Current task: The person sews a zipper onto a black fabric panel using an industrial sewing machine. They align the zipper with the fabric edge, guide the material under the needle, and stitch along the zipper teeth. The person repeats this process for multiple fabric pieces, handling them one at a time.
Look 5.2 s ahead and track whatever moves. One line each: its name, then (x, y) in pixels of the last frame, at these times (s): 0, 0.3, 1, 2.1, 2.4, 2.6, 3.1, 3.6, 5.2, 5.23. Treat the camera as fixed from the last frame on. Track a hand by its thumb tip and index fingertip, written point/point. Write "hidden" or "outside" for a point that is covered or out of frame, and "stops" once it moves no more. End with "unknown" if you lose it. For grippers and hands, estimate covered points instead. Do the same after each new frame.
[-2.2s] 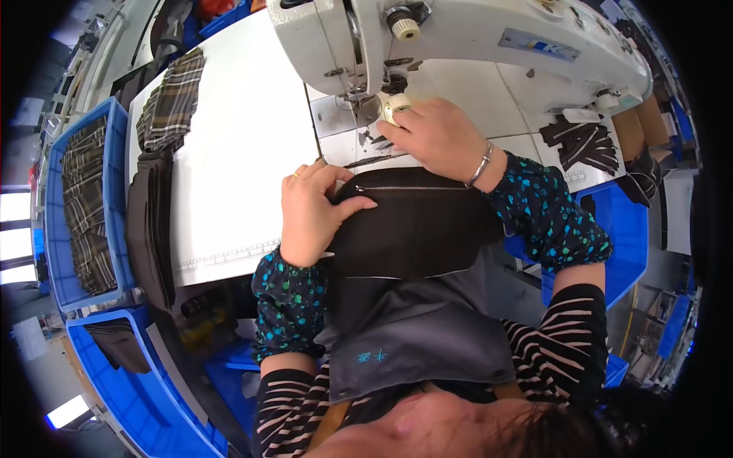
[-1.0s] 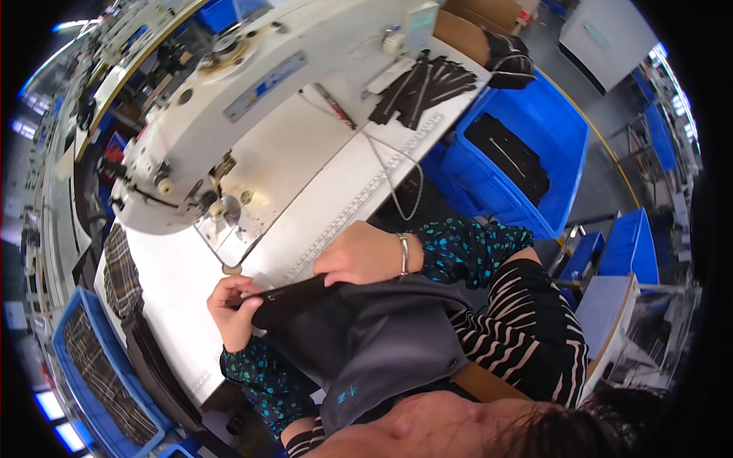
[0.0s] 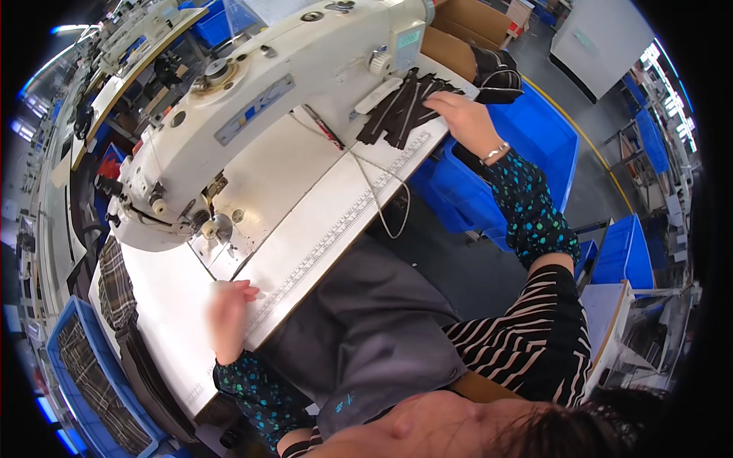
dark zipper: hidden (415, 121) (306, 225) (294, 275) (290, 255) (278, 262) (278, 255) (268, 255) (269, 248) (269, 248)
plaid fabric piece: hidden hidden (111, 281) (247, 302) (260, 275) (263, 266) (271, 263) (269, 263) (258, 251) (258, 251)
left hand: (237, 297)/(247, 282) (252, 295)/(254, 280) (135, 309)/(132, 309) (270, 330)/(264, 306) (251, 300)/(245, 298) (254, 285)/(249, 282) (253, 276)/(242, 251) (257, 273)/(239, 241) (242, 252)/(215, 230) (240, 252)/(215, 230)
right hand: (445, 114)/(427, 102) (423, 106)/(419, 103) (324, 228)/(295, 229) (302, 265)/(285, 264) (288, 262)/(277, 261) (267, 246)/(257, 244) (271, 244)/(254, 242) (257, 241)/(242, 238) (259, 240)/(250, 238) (259, 241)/(251, 238)

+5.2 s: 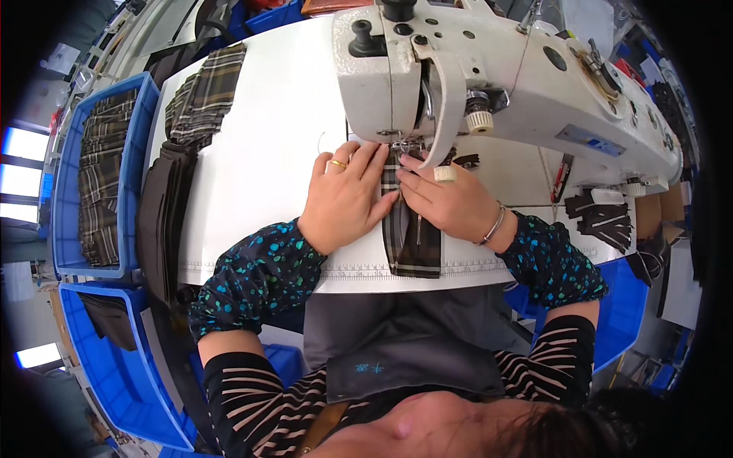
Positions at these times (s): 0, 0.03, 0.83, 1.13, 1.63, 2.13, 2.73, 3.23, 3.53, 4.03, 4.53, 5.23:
dark zipper: (420, 218) (420, 218) (423, 216) (424, 194) (409, 218) (408, 228) (404, 224) (398, 217) (397, 217) (400, 220) (407, 217) (396, 208)
plaid fabric piece: (410, 213) (410, 213) (410, 214) (412, 215) (418, 217) (417, 218) (419, 221) (418, 220) (417, 220) (419, 223) (423, 220) (422, 206)
left hand: (387, 193)/(380, 148) (385, 191)/(380, 148) (375, 165)/(371, 147) (398, 235)/(395, 178) (400, 248)/(387, 190) (401, 245)/(393, 170) (380, 223)/(404, 181) (377, 209)/(387, 176) (377, 206)/(388, 172) (380, 207)/(391, 175) (383, 200)/(398, 166) (376, 247)/(397, 209)
right hand: (417, 201)/(410, 190) (416, 202)/(411, 192) (418, 205)/(413, 197) (441, 194)/(436, 183) (422, 210)/(407, 192) (418, 222)/(405, 206) (418, 212)/(411, 198) (416, 215)/(408, 176) (414, 220)/(408, 176) (421, 226)/(409, 185) (422, 218)/(421, 185) (413, 284)/(404, 274)

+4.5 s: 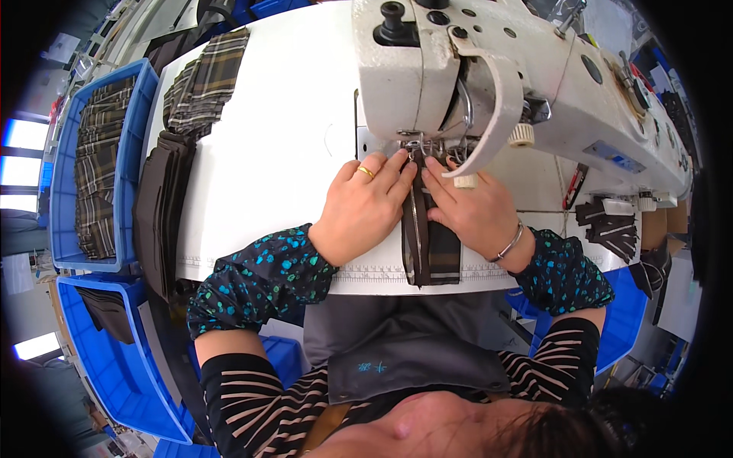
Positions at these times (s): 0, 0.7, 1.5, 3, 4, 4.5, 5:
dark zipper: (416, 218) (405, 209) (402, 207) (409, 215) (411, 212) (408, 257) (411, 265)
plaid fabric piece: (433, 222) (432, 210) (432, 210) (430, 219) (432, 215) (443, 258) (445, 262)
black fabric panel with slot: (163, 210) (163, 210) (163, 210) (163, 210) (160, 204) (379, 254) (377, 249)
left hand: (392, 199)/(409, 164) (383, 247)/(407, 209) (382, 254)/(400, 230) (413, 301)/(414, 258) (140, 223)/(134, 221) (415, 235)/(420, 208) (393, 159)/(385, 156)
right hand: (431, 219)/(432, 185) (420, 287)/(411, 278) (416, 290)/(409, 274) (417, 237)/(414, 176) (419, 237)/(418, 171) (418, 238)/(425, 181) (415, 243)/(426, 188)

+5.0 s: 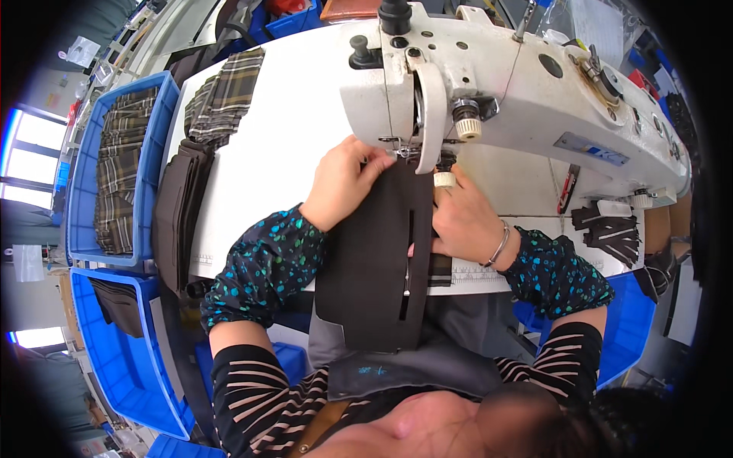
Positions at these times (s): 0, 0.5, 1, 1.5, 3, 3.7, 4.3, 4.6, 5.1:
dark zipper: (408, 269) (406, 265) (409, 250) (409, 229) (410, 229) (411, 222) stops
plaid fabric piece: (440, 266) (438, 265) (439, 265) (441, 265) (441, 267) (443, 235) (442, 245) stops
black fabric panel with slot: (376, 254) (372, 254) (373, 248) (371, 229) stops
left hand: (391, 169)/(384, 167) (384, 206)/(401, 170) (386, 195)/(395, 160) (389, 189)/(391, 160) (394, 210)/(403, 179) (397, 210)/(404, 179) (397, 210)/(402, 179) (396, 202)/(403, 172) (397, 203)/(404, 172)
right hand: (412, 249)/(422, 197) (418, 245)/(425, 202) (419, 246)/(418, 197) (422, 245)/(410, 191) (424, 247)/(414, 194) (433, 214)/(430, 182) (419, 225)/(416, 178) stops

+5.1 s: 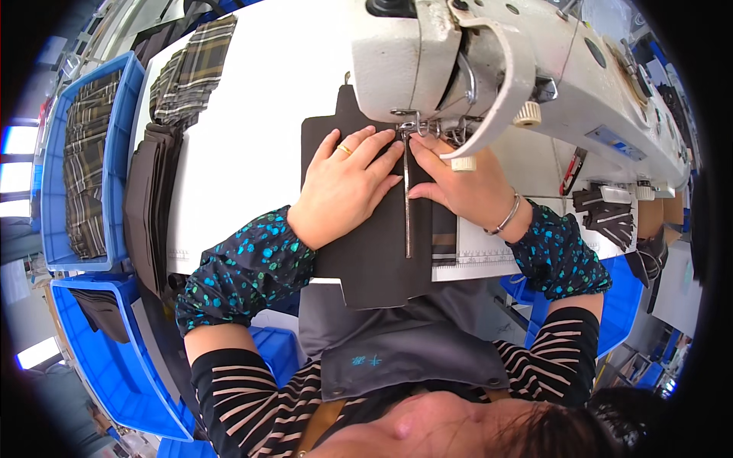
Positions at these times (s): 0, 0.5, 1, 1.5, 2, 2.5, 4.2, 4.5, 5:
plaid fabric piece: (443, 221) (443, 222) (441, 231) (442, 235) (443, 238) (444, 201) stops
black fabric panel with slot: (366, 206) (367, 207) (365, 202) (366, 202) (366, 204) (367, 190) (366, 197) stops
left hand: (391, 179)/(398, 145) (390, 179)/(399, 143) (393, 266)/(403, 229) (378, 280)/(394, 266) (379, 280)/(396, 267) (367, 248)/(370, 243) (385, 295)/(409, 266) stops
right hand: (412, 198)/(413, 147) (412, 196)/(415, 152) (414, 209)/(411, 172) (412, 215)/(411, 180) (410, 216)/(413, 182) (435, 277)/(430, 263) (432, 285)/(441, 288) (428, 285)/(441, 289) (424, 285)/(430, 285)

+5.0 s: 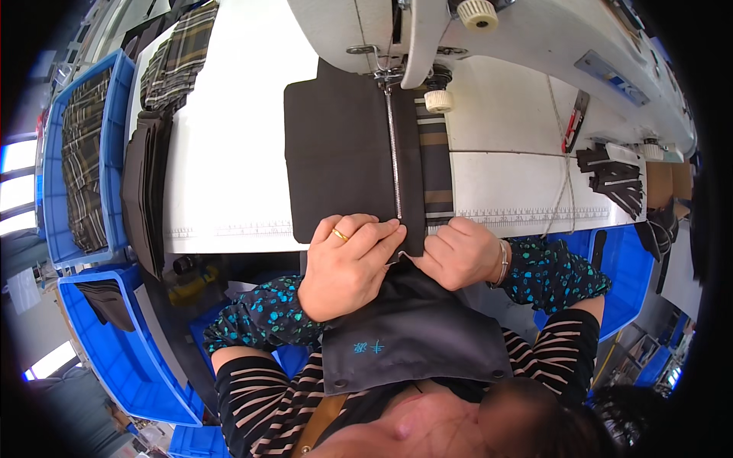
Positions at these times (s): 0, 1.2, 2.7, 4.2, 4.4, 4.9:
dark zipper: (394, 155) (398, 155) (410, 151) stops
plaid fabric piece: (434, 160) (440, 188) (451, 153) (447, 146) stops
black fabric panel with slot: (354, 161) (356, 167) (369, 165) stops
left hand: (382, 259)/(401, 230) (395, 188)/(379, 106) (407, 179)/(396, 108) (397, 150)/(374, 84) (401, 151)/(379, 92) (391, 144)/(375, 87)
right hand: (421, 251)/(427, 251) (406, 181)/(393, 115) unknown

